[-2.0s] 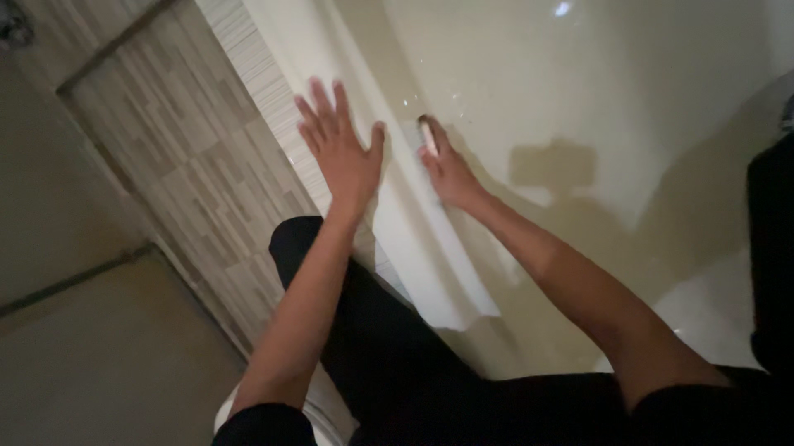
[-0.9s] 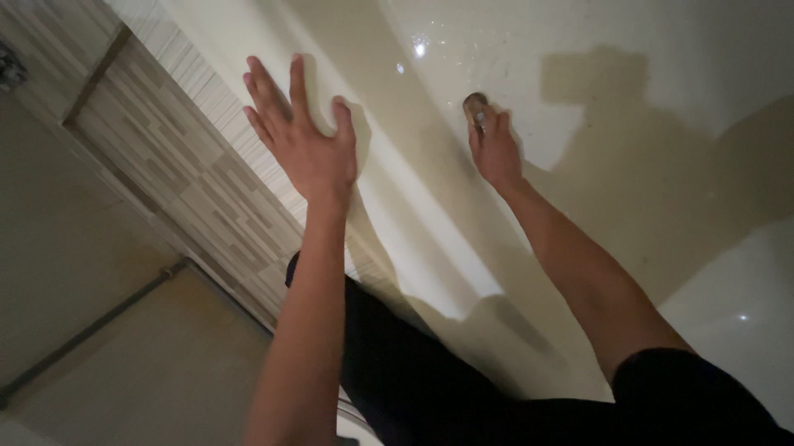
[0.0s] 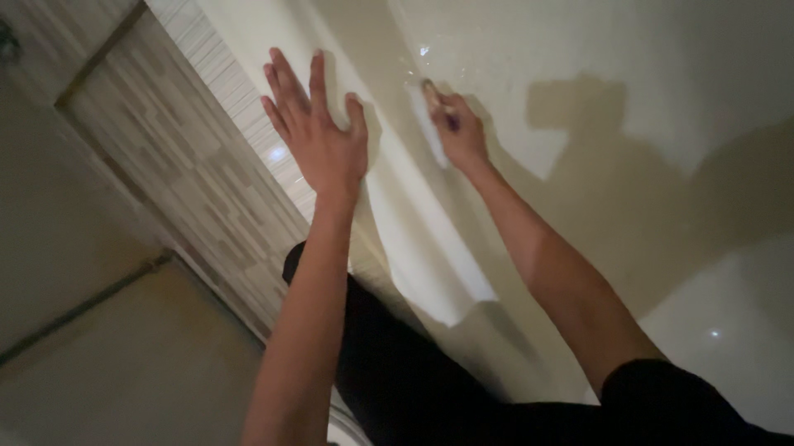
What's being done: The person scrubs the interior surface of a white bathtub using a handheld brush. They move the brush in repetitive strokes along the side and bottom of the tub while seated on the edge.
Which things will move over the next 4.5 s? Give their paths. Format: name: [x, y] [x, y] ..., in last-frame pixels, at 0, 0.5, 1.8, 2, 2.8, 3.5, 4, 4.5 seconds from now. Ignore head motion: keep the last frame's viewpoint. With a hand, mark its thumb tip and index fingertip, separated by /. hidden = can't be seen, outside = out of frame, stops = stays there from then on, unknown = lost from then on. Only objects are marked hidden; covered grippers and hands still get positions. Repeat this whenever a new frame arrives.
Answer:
wooden scrub brush: [437, 113] [462, 136] [471, 153] [413, 106] [456, 167] [488, 194] [490, 202] [464, 155]
left hand: [350, 98]/[318, 51] [327, 81]/[305, 47] [335, 75]/[305, 44] [328, 77]/[303, 48] [332, 79]/[306, 52] [350, 155]/[324, 132] [348, 150]/[330, 126] [349, 151]/[335, 125]
right hand: [431, 110]/[436, 102] [456, 138]/[463, 133] [462, 155]/[474, 137] [416, 122]/[421, 103] [452, 161]/[454, 160] [475, 175]/[487, 192] [478, 185]/[492, 198] [454, 148]/[464, 157]

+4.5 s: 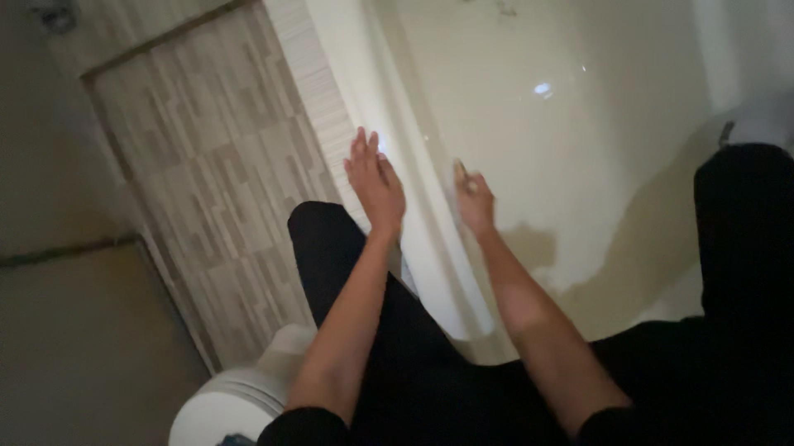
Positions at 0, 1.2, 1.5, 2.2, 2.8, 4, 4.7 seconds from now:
wooden scrub brush: [463, 182] [461, 148] [460, 154] [455, 163] [430, 36] [419, 145] [408, 109]
left hand: [382, 153]/[375, 129] [390, 155]/[384, 132] [389, 155]/[384, 130] [387, 105]/[360, 95] [378, 108]/[358, 99] [370, 115]/[371, 107] [359, 122]/[359, 101]
right hand: [457, 174]/[461, 185] [451, 150]/[461, 149] [452, 154]/[465, 150] [451, 175]/[461, 159] [425, 51]/[442, 29] [414, 166]/[427, 137] [398, 126]/[411, 95]

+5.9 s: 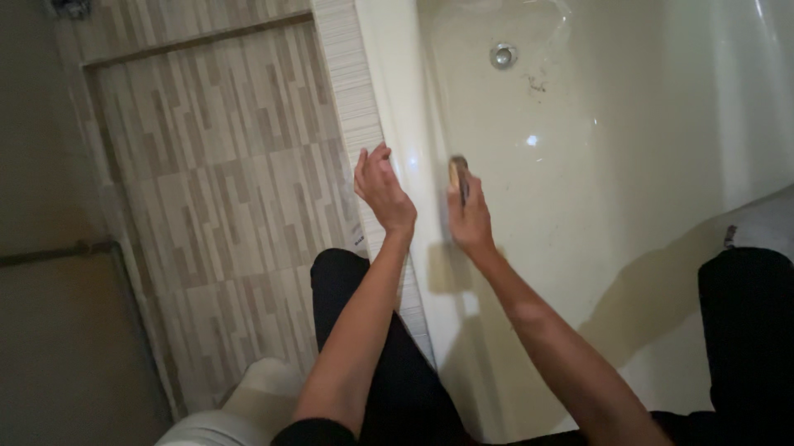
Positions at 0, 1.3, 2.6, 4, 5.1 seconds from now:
wooden scrub brush: [459, 182] [436, 172] [451, 171] [448, 195] [466, 227]
left hand: [384, 162]/[390, 149] [384, 153]/[391, 140] [395, 157]/[393, 150] [403, 169]/[391, 149] [388, 179]/[389, 160]
right hand: [454, 187]/[463, 170] [427, 197]/[441, 166] [440, 182]/[459, 164] [437, 208]/[452, 185] [463, 238]/[473, 221]

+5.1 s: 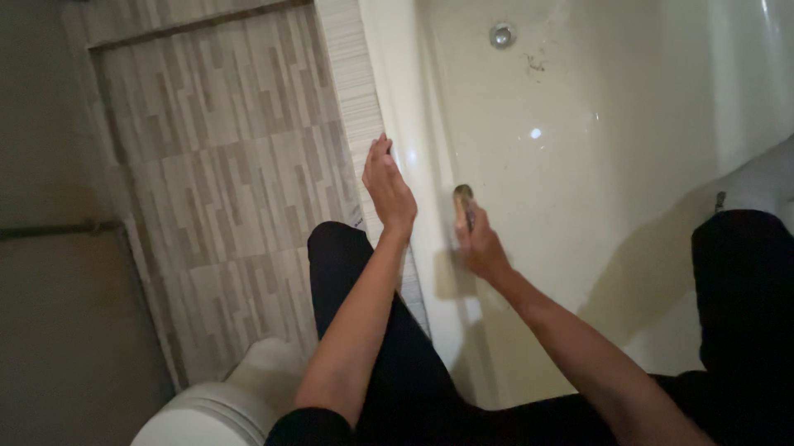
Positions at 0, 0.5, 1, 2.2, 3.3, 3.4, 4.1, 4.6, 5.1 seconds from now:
wooden scrub brush: [465, 211] [443, 108] [468, 257] [439, 175] [457, 107] [468, 167] [435, 39] [399, 65] [409, 60]
left hand: [387, 158]/[389, 141] [395, 159]/[392, 146] [410, 168]/[401, 147] [396, 198]/[390, 165] [417, 140]/[390, 112] [416, 139]/[391, 112] [410, 139]/[385, 117] [408, 141]/[379, 116] [403, 140]/[373, 116]
right hand: [462, 221]/[473, 205] [434, 122]/[450, 103] [459, 271]/[461, 242] [430, 194]/[443, 166] [450, 114]/[462, 99] [459, 180]/[475, 161] [425, 55]/[447, 27] [398, 90]/[399, 55] [412, 85]/[411, 52]

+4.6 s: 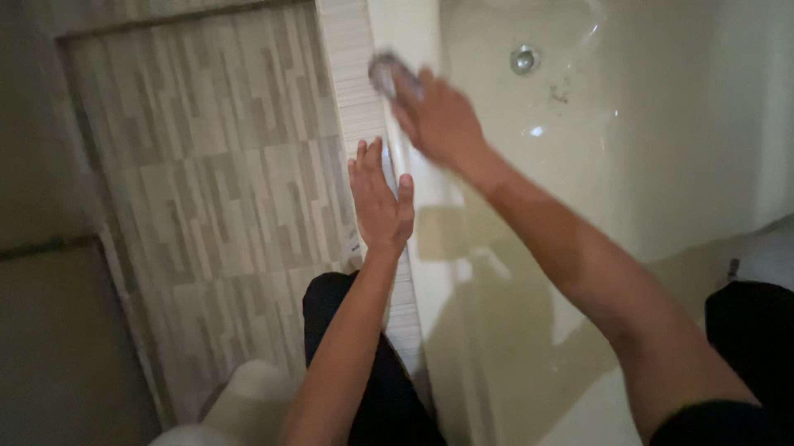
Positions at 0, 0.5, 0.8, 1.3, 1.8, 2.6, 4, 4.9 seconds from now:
wooden scrub brush: [399, 82] [411, 73] [414, 45] [439, 196] [455, 111] [463, 68] [489, 236] [477, 218]
left hand: [408, 172]/[376, 140] [403, 169]/[369, 139] [404, 169]/[371, 138] [394, 170]/[378, 134] [412, 167]/[390, 143] [417, 167]/[388, 147] [415, 164]/[390, 144] [429, 145]/[371, 119]
right hand: [398, 110]/[400, 70] [414, 102]/[414, 64] [412, 67]/[425, 26] [437, 221]/[443, 186] [443, 112]/[458, 95] [454, 79]/[468, 60] [485, 230]/[495, 230] [475, 219]/[481, 216]

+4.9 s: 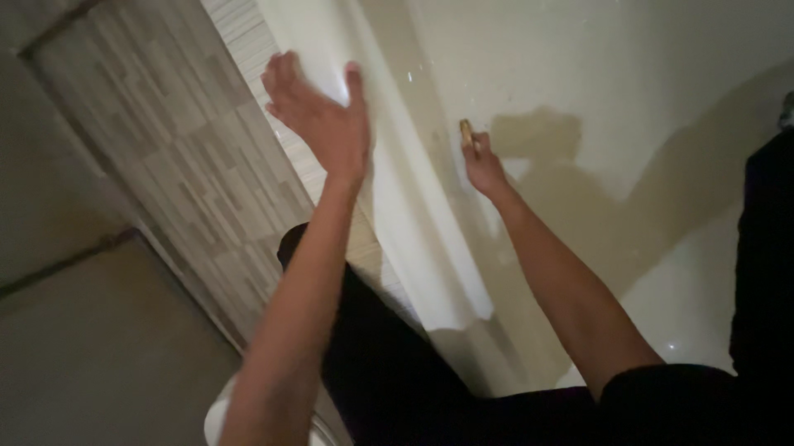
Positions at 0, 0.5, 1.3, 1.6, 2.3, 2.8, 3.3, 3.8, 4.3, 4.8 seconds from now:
wooden scrub brush: [469, 141] [478, 126] [492, 115] [500, 105] [450, 88] [460, 120] [435, 71] [475, 87] [442, 89] [441, 78]
left hand: [358, 70]/[287, 58] [369, 63]/[297, 48] [375, 66]/[303, 48] [373, 66]/[302, 46] [368, 57]/[301, 47] [366, 57]/[302, 48] [368, 59]/[305, 50] stops
right hand: [466, 143]/[475, 137] [472, 142]/[494, 117] [485, 134]/[506, 113] [486, 122]/[508, 103] [443, 86]/[446, 87] [453, 125]/[459, 137] [435, 79]/[443, 67] [465, 99]/[469, 99] [433, 103]/[449, 72] [441, 88]/[452, 65]

